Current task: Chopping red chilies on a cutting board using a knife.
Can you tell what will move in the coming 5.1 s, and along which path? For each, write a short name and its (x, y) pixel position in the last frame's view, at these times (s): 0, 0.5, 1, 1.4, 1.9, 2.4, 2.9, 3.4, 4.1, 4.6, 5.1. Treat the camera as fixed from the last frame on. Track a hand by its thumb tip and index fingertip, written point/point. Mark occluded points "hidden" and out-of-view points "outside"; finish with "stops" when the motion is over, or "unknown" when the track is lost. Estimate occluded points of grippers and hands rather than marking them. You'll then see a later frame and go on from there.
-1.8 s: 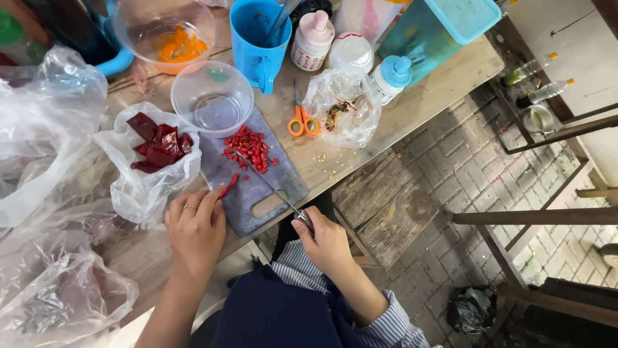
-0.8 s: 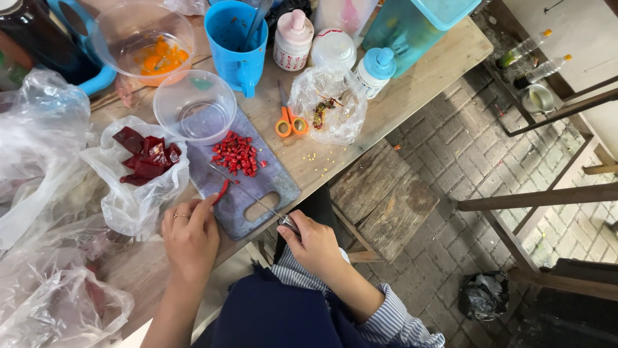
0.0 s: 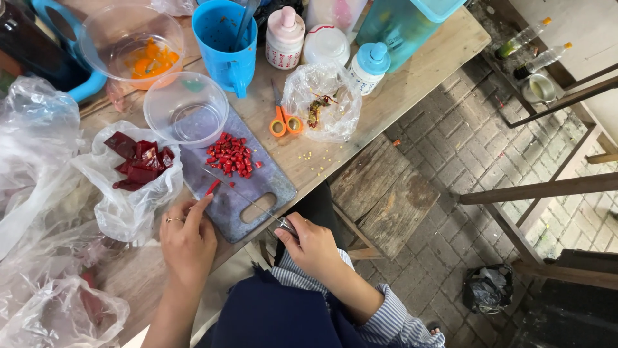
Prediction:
kitchen knife: (251, 203) (252, 205) (251, 198) (250, 191) (256, 192) (255, 190) (260, 195) (249, 200) (253, 211) (265, 195) (274, 201)
long red chili: (211, 189) (211, 189) (213, 190) (213, 188) (219, 191) (221, 192) (224, 191) (219, 190) (220, 188) (219, 196) (214, 201)
left hand: (197, 217)/(210, 198) (197, 219)/(208, 198) (200, 214)/(207, 197) (197, 217)/(207, 196) (196, 214)/(207, 197) (196, 213)/(208, 198) (196, 213)/(213, 200) (197, 220)/(212, 198) (193, 217)/(209, 200) (195, 212)/(203, 202) (180, 215)/(197, 202)
right hand: (279, 230)/(288, 229) (278, 234)/(288, 231) (275, 228)/(284, 223) (277, 227)/(284, 219) (282, 225)/(291, 222) (283, 225)/(293, 225) (287, 230)/(295, 227) (276, 231)/(284, 229) (276, 240)/(286, 241) (286, 230)/(293, 228) (298, 230)/(304, 230)

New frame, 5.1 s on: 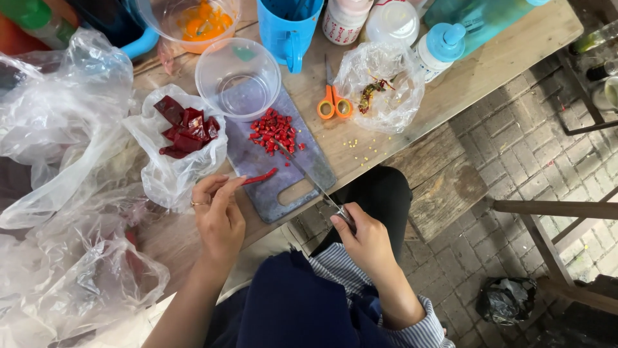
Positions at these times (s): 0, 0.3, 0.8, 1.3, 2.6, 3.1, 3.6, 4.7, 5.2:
kitchen knife: (315, 185) (344, 193) (342, 182) (347, 186) (411, 186) (411, 193) (387, 170) (387, 190) (388, 190)
purple cutting board: (274, 153) (274, 153) (274, 153) (274, 153) (274, 153) (274, 153) (266, 145) (272, 173) (274, 182)
long red chili: (259, 178) (258, 177) (259, 175) (163, 154) (173, 162) stops
small clear plastic bowl: (238, 78) (238, 78) (238, 78) (238, 78) (337, 133) (366, 145) stops
pile of chopped red chili: (273, 131) (273, 131) (273, 131) (273, 131) (273, 131) (273, 131) (273, 131) (282, 162) (288, 173)
left hand: (225, 187)/(243, 177) (225, 188)/(243, 179) (232, 191)/(241, 187) (155, 181)/(167, 168) (318, 173)/(325, 176) (323, 197)/(335, 183) (307, 209)/(285, 207) (304, 223)/(307, 214) (301, 245)/(301, 226)
right hand: (336, 217)/(342, 218) (349, 214)/(360, 209) (359, 217)/(363, 213) (364, 223)/(367, 219) (407, 228)/(407, 223) (411, 234)/(411, 226) (395, 210)/(392, 205) (394, 232)/(392, 225) (397, 231)/(393, 224)

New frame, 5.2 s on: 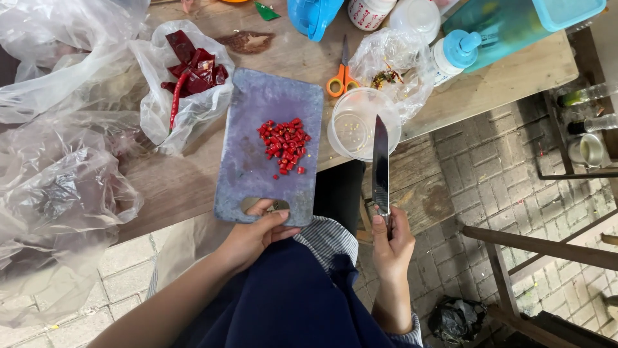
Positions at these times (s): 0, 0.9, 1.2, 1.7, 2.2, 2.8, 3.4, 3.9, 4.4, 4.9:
kitchen knife: (380, 175) (394, 173) (368, 181) (367, 155) (375, 139) (377, 141) (390, 155) (391, 155) (427, 170) (430, 139)
purple cutting board: (270, 146) (301, 111) (314, 108) (320, 97) (322, 88) (322, 100) (337, 110) (335, 108) (336, 111) (344, 104)
pile of chopped red chili: (285, 143) (318, 107) (327, 105) (329, 97) (334, 86) (336, 91) (353, 102) (353, 101) (351, 101) (358, 96)
left hand: (283, 216)/(286, 198) (308, 192)/(314, 171) (320, 188)/(324, 164) (326, 181)/(324, 165) (334, 178)/(327, 166) (322, 184)/(322, 182) (329, 194)/(329, 192) stops
right hand: (381, 215)/(378, 209) (418, 196)/(423, 186) (399, 198)/(405, 184) (402, 171)/(407, 158) (408, 153)/(411, 139) (414, 155)/(418, 138) (428, 167)/(432, 152) (429, 171)/(434, 155) (448, 179)/(454, 165) (462, 160)/(468, 147)

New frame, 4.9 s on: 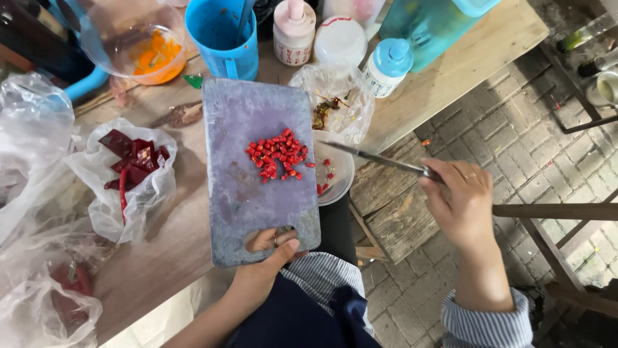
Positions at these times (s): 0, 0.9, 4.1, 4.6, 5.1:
kitchen knife: (384, 161) (349, 146) (434, 228) (433, 229) (409, 221)
purple cutting board: (261, 170) (264, 166) hidden hidden (239, 151)
pile of chopped red chili: (277, 155) (285, 151) hidden hidden (237, 151)
right hand: (422, 176)/(425, 161) (384, 159)/(386, 145) (452, 255)/(458, 247) (450, 258)/(456, 249) (432, 251)/(434, 242)

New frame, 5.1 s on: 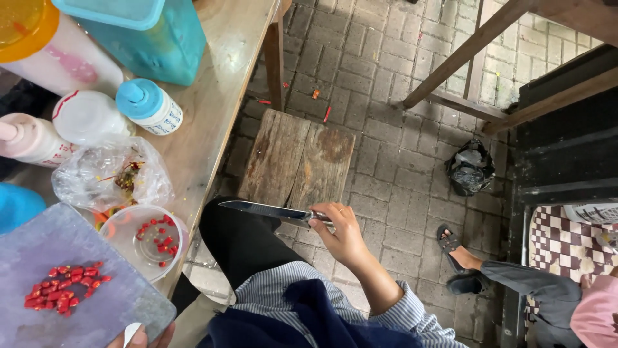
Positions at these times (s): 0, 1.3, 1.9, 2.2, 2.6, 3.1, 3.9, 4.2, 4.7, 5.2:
kitchen knife: (277, 212) (233, 217) (94, 187) (93, 204) (99, 213) (96, 216) (114, 220) (122, 222) (116, 223) (125, 230)
purple cutting board: (70, 285) (95, 280) (87, 262) (94, 265) (93, 259) (79, 262) (47, 264) (53, 262) (50, 263) (58, 264)
pile of chopped red chili: (66, 287) (99, 261) (91, 243) (101, 246) (102, 242) (86, 237) (62, 237) stops
left hand: (137, 326)/(137, 310) (169, 318)/(162, 301) (161, 302)/(163, 288) (161, 310)/(169, 295) (166, 303)/(168, 289) (153, 295)/(159, 286) (136, 290)/(136, 282) (137, 291)/(135, 293) (136, 291)/(129, 296) (133, 292)/(127, 294)
right hand: (312, 221)/(311, 211) (265, 224)/(263, 213) (142, 178)/(140, 167) (144, 192)/(141, 178) (147, 200)/(144, 188) (154, 207)/(153, 191) (174, 250)/(174, 244) (181, 250)/(177, 245) (180, 250)/(176, 245) (188, 253)/(183, 247)

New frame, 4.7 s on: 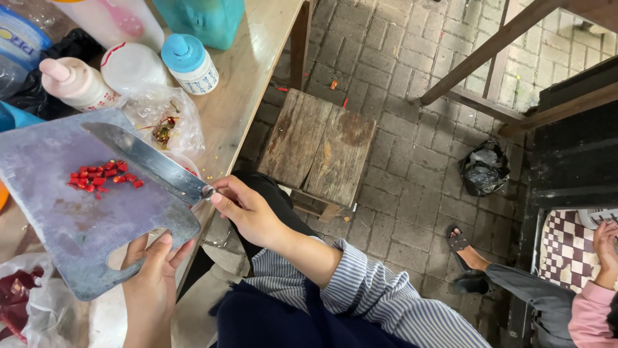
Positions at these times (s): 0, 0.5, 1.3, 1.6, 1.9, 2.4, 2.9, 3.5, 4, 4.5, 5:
kitchen knife: (156, 164) (164, 170) (204, 155) (218, 153) (261, 164) (260, 144) (273, 140) (276, 135) (311, 110) (330, 135) (327, 136)
purple cutting board: (92, 198) (98, 200) (93, 201) (105, 204) (109, 201) (118, 200) (123, 199) (125, 198) (126, 198) (131, 207) (123, 209)
pile of chopped red chili: (101, 177) (101, 178) (102, 178) (105, 180) (108, 180) (120, 183) (125, 183) (127, 181) (127, 181) (131, 189) (125, 191)
left hand: (166, 236)/(160, 241) (163, 237)/(157, 239) (166, 240)/(159, 232) (170, 238)/(177, 231) (174, 238)/(181, 232) (179, 242)/(187, 236) (184, 242)/(190, 238) (185, 243)/(192, 240) (186, 243)/(194, 237) (186, 250)/(193, 245) (182, 249)/(184, 258)
right hand: (213, 197)/(208, 195) (221, 200)/(215, 196) (247, 188)/(239, 181) (247, 184)/(241, 182) (281, 188)/(274, 187) (271, 167)/(266, 168) (284, 165)/(279, 167) (284, 162)/(279, 165) (315, 138)/(305, 141) (338, 150)/(345, 152) (335, 151)/(342, 150)

